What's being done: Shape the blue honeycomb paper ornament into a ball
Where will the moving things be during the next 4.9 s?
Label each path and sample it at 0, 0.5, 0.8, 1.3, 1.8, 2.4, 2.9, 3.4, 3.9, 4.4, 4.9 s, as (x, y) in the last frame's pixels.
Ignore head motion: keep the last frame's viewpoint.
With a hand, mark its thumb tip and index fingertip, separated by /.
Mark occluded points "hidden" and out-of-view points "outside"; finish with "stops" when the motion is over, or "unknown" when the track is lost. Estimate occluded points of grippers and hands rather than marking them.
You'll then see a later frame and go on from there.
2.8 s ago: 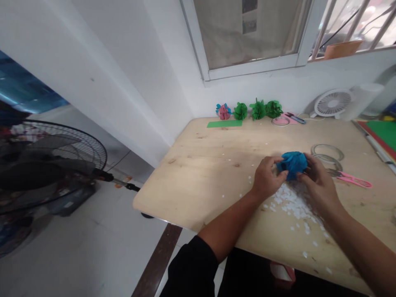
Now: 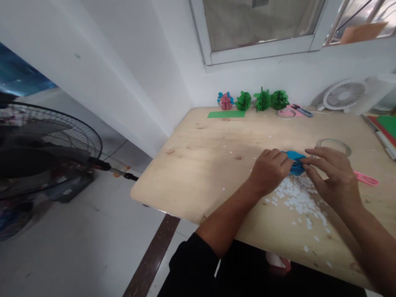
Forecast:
blue honeycomb paper ornament: (295, 163) (296, 163) (293, 161) (294, 160) (279, 150) (281, 156) (278, 161) stops
left hand: (291, 164)/(287, 167) (291, 165)/(287, 169) (290, 165)/(286, 169) (286, 163)/(285, 165) (278, 157)/(282, 156) (274, 154)/(278, 150) (268, 153)/(272, 149) stops
right hand: (304, 166)/(300, 163) (301, 167)/(298, 164) (301, 163)/(294, 165) (310, 163)/(302, 156) (291, 157)/(288, 162) (287, 159)/(287, 165) (292, 158)/(289, 159) (292, 160)/(292, 159) (297, 157)/(292, 157) (294, 159)/(293, 154) (293, 158)/(299, 163)

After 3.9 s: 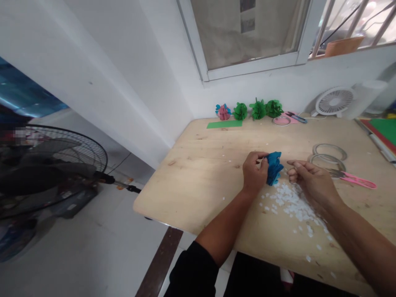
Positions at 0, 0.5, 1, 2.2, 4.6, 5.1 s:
right hand: (292, 163)/(289, 163) (289, 166)/(289, 160) (288, 164)/(295, 169) (291, 164)/(298, 177) unknown

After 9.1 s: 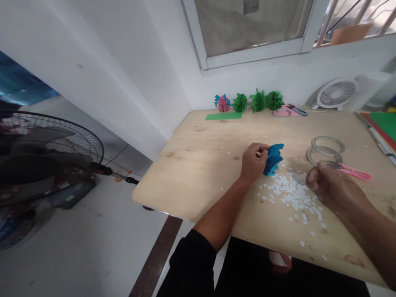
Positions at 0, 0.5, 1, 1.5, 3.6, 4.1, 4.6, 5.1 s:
blue honeycomb paper ornament: (273, 159) (270, 158) (268, 158) (269, 158) (277, 157) (283, 161) (287, 157) (289, 156)
left hand: (265, 151)/(271, 150) (262, 151)/(268, 148) (261, 151)/(266, 147) (261, 151)/(266, 148) (269, 153)/(273, 148) (277, 158)/(282, 155) (291, 172)/(282, 144) (290, 171)/(282, 147)
right hand: (316, 163)/(313, 184) (303, 173)/(313, 191) (294, 191)/(294, 189) (303, 176)/(298, 185) (271, 165)/(278, 146) (278, 163)/(282, 151) (286, 158)/(288, 151) (289, 157)/(290, 150)

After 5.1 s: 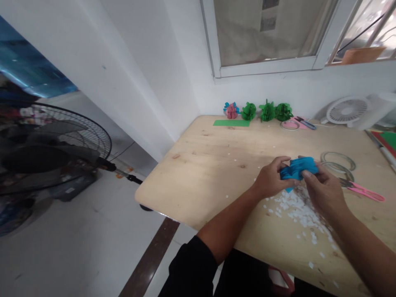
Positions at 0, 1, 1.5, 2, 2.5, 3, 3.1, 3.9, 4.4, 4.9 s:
blue honeycomb paper ornament: (298, 169) (298, 171) (299, 170) (299, 169) (300, 169) (298, 167) (298, 167) (289, 162) (295, 168) (297, 168)
left hand: (300, 185)/(291, 160) (299, 184)/(293, 168) (298, 183)/(292, 168) (297, 182)/(292, 166) (299, 182)/(295, 167) (297, 179)/(293, 160) (295, 179)/(293, 160) (296, 175)/(286, 161) (294, 170)/(294, 158) (296, 170)/(295, 162)
right hand: (299, 171)/(300, 163) (300, 173)/(301, 161) (300, 173)/(299, 159) (300, 172)/(296, 157) (302, 176)/(301, 161) (295, 175)/(298, 153) (294, 175)/(300, 151) (298, 172)/(310, 147) (302, 171)/(288, 168) (302, 170)/(293, 167)

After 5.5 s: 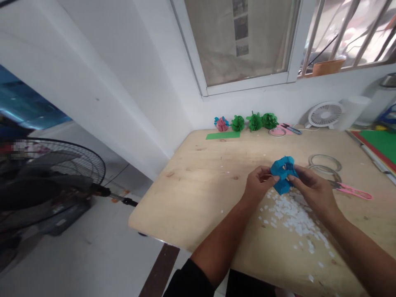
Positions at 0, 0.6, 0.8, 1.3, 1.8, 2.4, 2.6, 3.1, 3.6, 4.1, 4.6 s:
blue honeycomb paper ornament: (283, 174) (282, 177) (281, 178) (282, 181) (283, 183) (283, 185) (282, 184) (280, 184) (281, 185) (282, 181) (281, 181)
left hand: (284, 178)/(275, 174) (281, 179)/(276, 171) (282, 181)/(275, 171) (283, 184)/(271, 177) (281, 184)/(272, 177) (279, 184)/(273, 177) (278, 183)/(271, 177) (280, 184)/(269, 178) (280, 185)/(270, 178) (280, 179)/(274, 172) (280, 179)/(270, 173)
right hand: (286, 176)/(287, 167) (286, 178)/(278, 175) (285, 179)/(277, 176) (287, 179)/(283, 171) (287, 180)/(282, 168) (287, 181)/(281, 170) (286, 181)/(281, 169) (284, 183)/(280, 170) (284, 184)/(279, 173) (284, 181)/(285, 172) (282, 181)/(288, 174)

